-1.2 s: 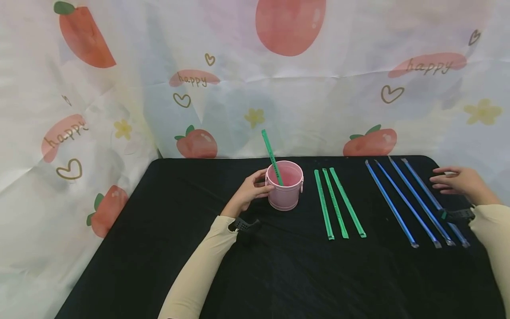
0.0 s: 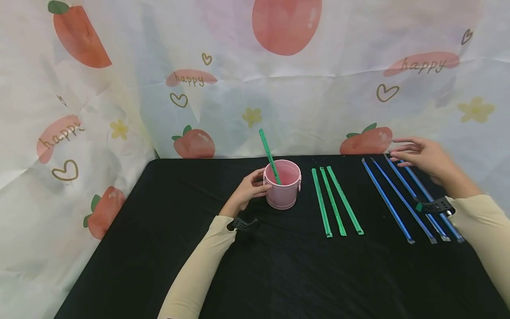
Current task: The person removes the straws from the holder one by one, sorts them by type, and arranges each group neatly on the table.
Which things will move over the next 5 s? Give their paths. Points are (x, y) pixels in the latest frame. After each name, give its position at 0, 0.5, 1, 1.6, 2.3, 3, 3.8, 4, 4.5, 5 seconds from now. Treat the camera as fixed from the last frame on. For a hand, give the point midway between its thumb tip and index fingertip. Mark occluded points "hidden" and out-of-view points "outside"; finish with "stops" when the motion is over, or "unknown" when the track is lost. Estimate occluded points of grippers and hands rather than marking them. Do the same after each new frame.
right hand: (399, 148) (367, 140) (326, 142) (293, 147) (285, 158) (280, 165) (277, 173) (277, 174) (277, 167) (279, 153)

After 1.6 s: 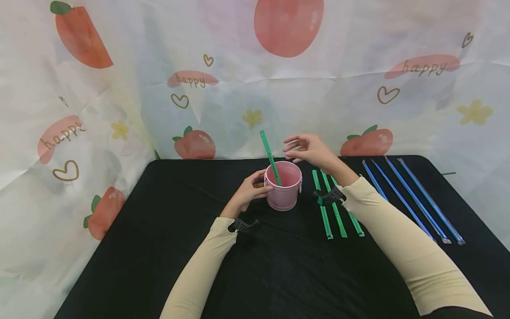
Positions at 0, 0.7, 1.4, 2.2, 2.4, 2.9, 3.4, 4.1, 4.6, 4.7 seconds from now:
green wrapped straw: (273, 163) (273, 163) (270, 166) (267, 170) (267, 171) (269, 163) (273, 155) (284, 126) (314, 131) (321, 136)
right hand: (294, 148) (286, 160) (281, 166) (278, 174) (278, 175) (278, 168) (280, 155) (292, 129) (319, 131) (327, 135)

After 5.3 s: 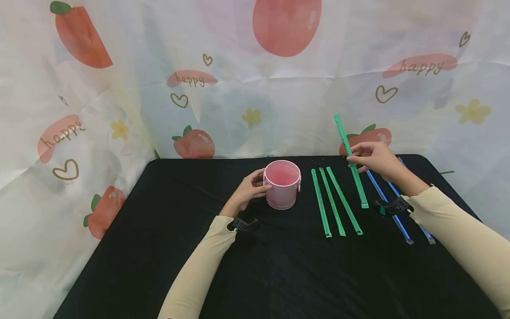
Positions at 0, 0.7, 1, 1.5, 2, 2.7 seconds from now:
green wrapped straw: (351, 161) (358, 187) (357, 191) (357, 194) (357, 196) (354, 198)
right hand: (355, 155) (360, 179) (359, 184) (359, 187) (359, 189) (357, 191)

